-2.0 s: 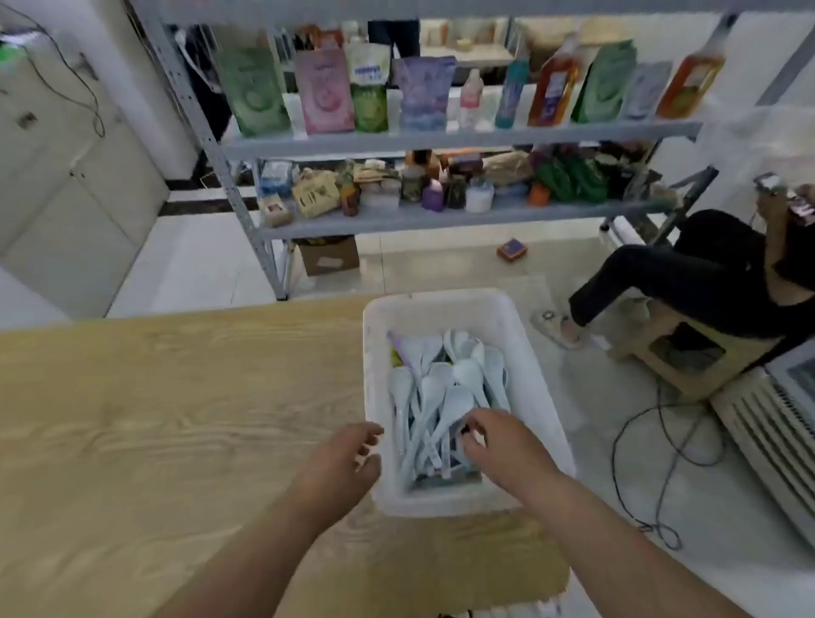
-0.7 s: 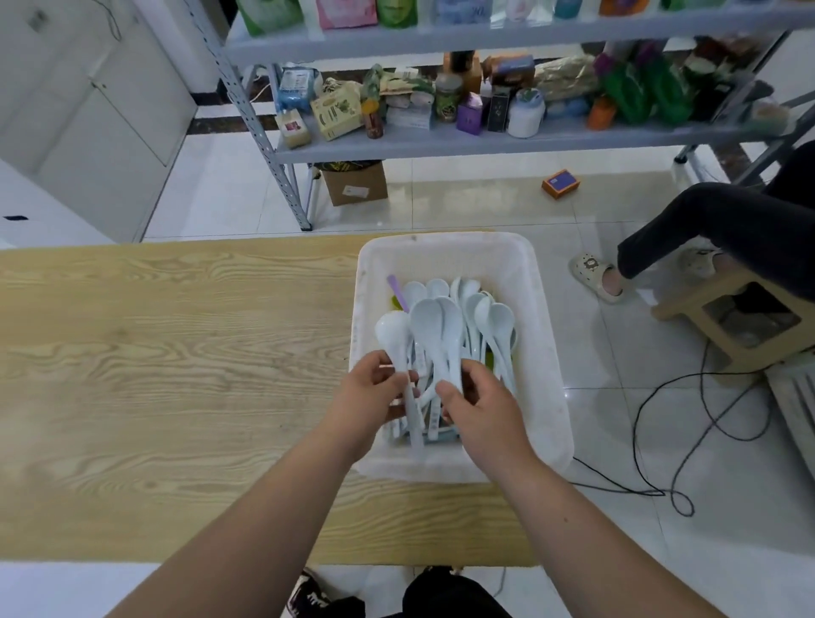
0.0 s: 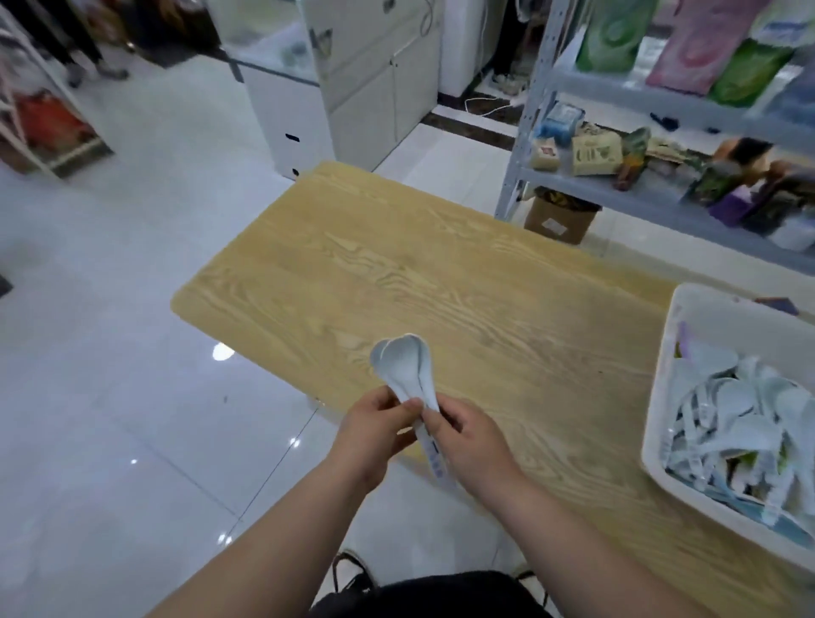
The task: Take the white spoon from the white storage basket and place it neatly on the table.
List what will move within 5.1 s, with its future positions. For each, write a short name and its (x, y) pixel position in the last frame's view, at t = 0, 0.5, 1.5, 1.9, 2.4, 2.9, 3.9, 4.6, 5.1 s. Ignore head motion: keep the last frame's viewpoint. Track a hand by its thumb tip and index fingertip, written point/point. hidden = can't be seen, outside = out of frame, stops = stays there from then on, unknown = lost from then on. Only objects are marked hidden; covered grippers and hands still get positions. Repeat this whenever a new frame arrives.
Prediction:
bunch of white spoons: (413, 389) (319, 349) (265, 255) stops
left hand: (418, 404)/(425, 397) (314, 358)/(322, 352) (260, 260)/(260, 261) (247, 260)/(251, 246) (240, 252)/(253, 248) (267, 307)/(275, 306) (570, 529)/(594, 542) (695, 476)/(716, 476) (716, 435)/(694, 414)
right hand: (423, 404)/(411, 413) (323, 371)/(327, 353) (261, 266)/(263, 256) (266, 262)/(281, 253) (269, 261)/(287, 259) (291, 393)/(293, 380) outside (804, 532)/(800, 525) (799, 470)/(799, 448)

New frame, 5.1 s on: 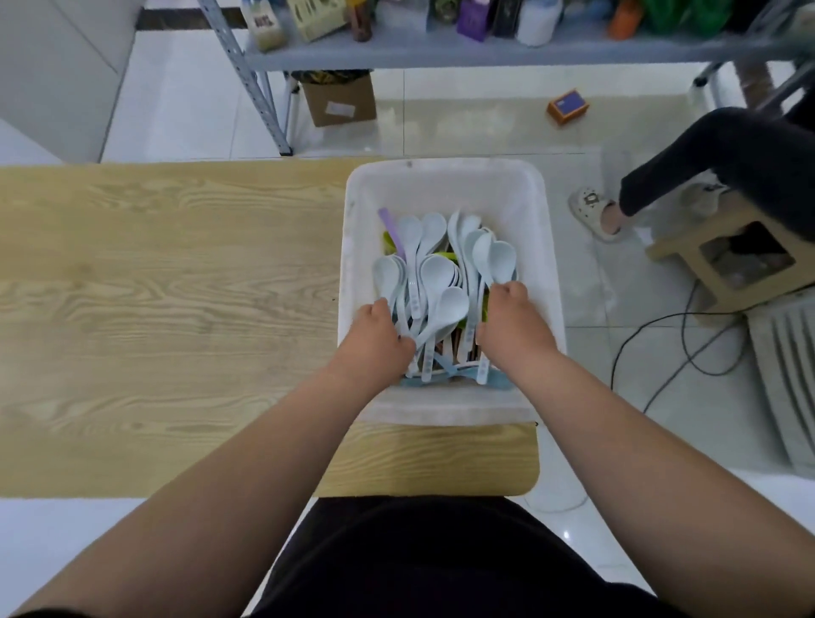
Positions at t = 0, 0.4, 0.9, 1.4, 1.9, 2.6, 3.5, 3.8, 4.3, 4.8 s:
bunch of white spoons: (490, 274) (497, 283) (492, 284) (348, 402) (108, 573) outside outside outside stops
left hand: (403, 336)/(389, 319) (392, 318)/(383, 293) (422, 319)/(415, 314) (350, 392)/(353, 376) (119, 575)/(106, 553) outside outside outside outside outside
right hand: (491, 323)/(492, 299) (502, 322)/(497, 289) (502, 306)/(496, 286) (380, 414)/(388, 393) (125, 560)/(134, 531) outside outside outside outside outside

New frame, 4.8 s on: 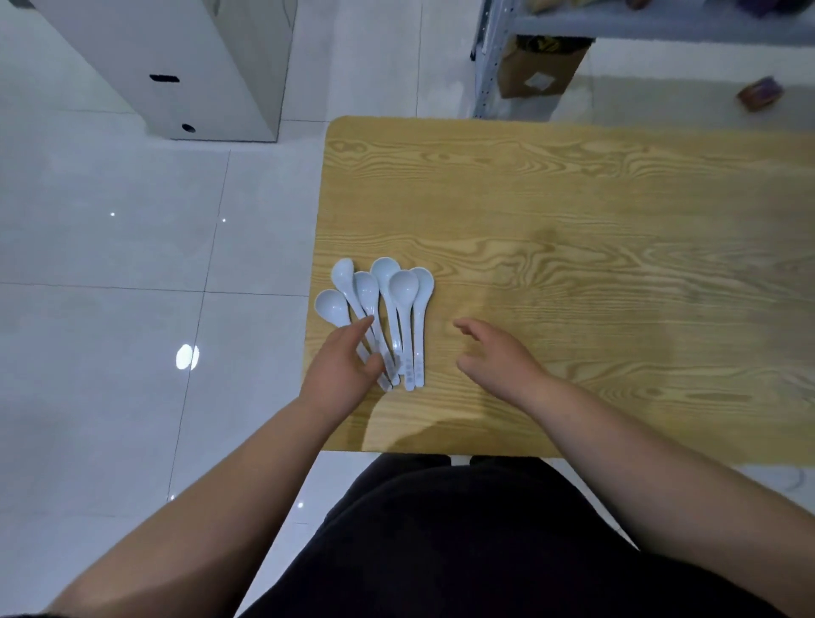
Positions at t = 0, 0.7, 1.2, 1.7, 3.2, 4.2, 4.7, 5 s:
left hand: (376, 353)/(370, 316) (725, 505)/(745, 495) outside outside outside outside outside outside
right hand: (461, 356)/(456, 321) outside outside outside outside outside outside outside

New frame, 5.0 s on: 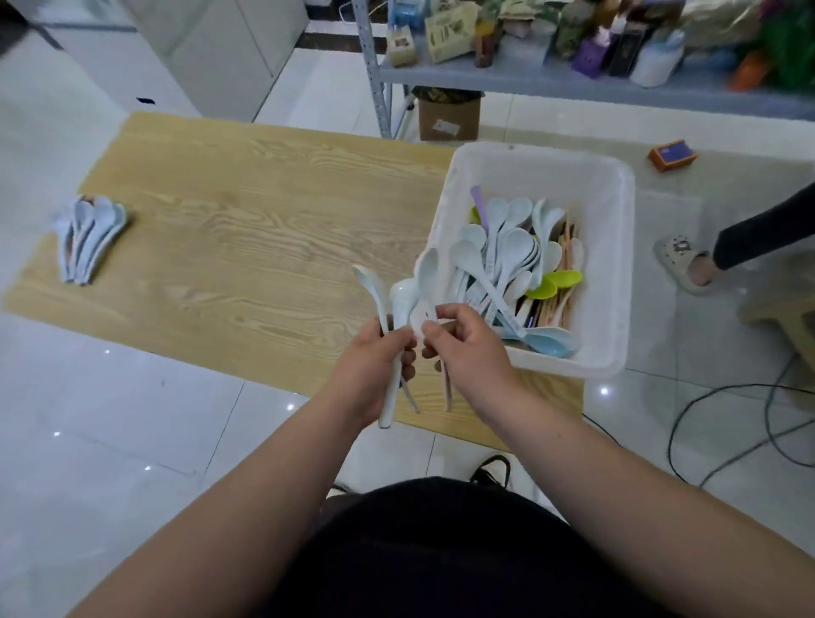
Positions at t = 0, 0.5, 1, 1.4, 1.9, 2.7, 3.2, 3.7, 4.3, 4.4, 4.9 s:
bunch of white spoons: (407, 325) (172, 388) (147, 351) (113, 302) (75, 261) (126, 245) stops
left hand: (408, 341)/(413, 331) (164, 412)/(180, 397) (136, 365)/(148, 350) (107, 321)/(122, 304) (55, 272)/(69, 264) (67, 250)/(67, 244) (81, 252)/(79, 226) (56, 245)/(73, 222) (160, 324)/(174, 310) (189, 342)/(201, 331) (277, 369)/(295, 362)
right hand: (426, 320)/(427, 316) (185, 387)/(195, 383) (155, 349)/(157, 346) (111, 300)/(117, 297) (77, 260)/(85, 253) (122, 237)/(142, 236) (121, 248)/(143, 232) (99, 258)/(125, 246) (212, 406)/(216, 392) (240, 441)/(248, 426) (360, 432)/(366, 419)

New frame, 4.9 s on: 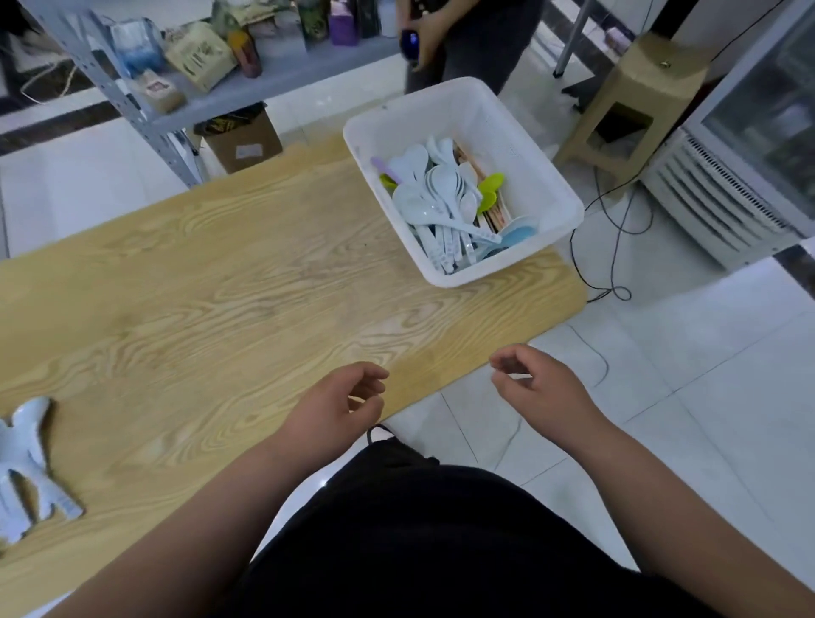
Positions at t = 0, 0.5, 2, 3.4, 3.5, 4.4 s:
bunch of white spoons: (433, 219) (433, 219) (449, 204) (259, 464) (237, 480) (86, 465)
left hand: (375, 397)/(387, 377) (434, 279)/(442, 263) (441, 230)/(430, 223) (282, 482)/(258, 477) (257, 503)/(233, 496) (14, 553)/(12, 538)
right hand: (493, 374)/(488, 362) (530, 304)/(522, 293) (479, 218)/(467, 208) (284, 465)/(274, 477) (256, 488)/(249, 497) (73, 491)/(67, 484)

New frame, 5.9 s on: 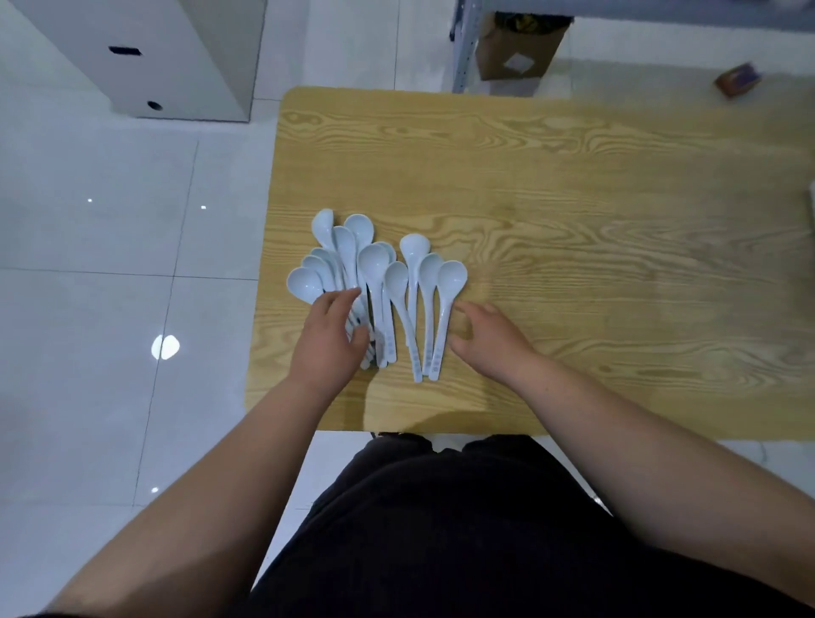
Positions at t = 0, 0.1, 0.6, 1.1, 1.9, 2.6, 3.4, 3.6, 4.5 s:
left hand: (360, 329)/(355, 291) (387, 343)/(391, 310) (640, 437)/(657, 421) outside outside outside outside outside outside
right hand: (451, 334)/(455, 301) (477, 357)/(476, 329) (761, 503)/(745, 483) outside outside outside outside outside outside

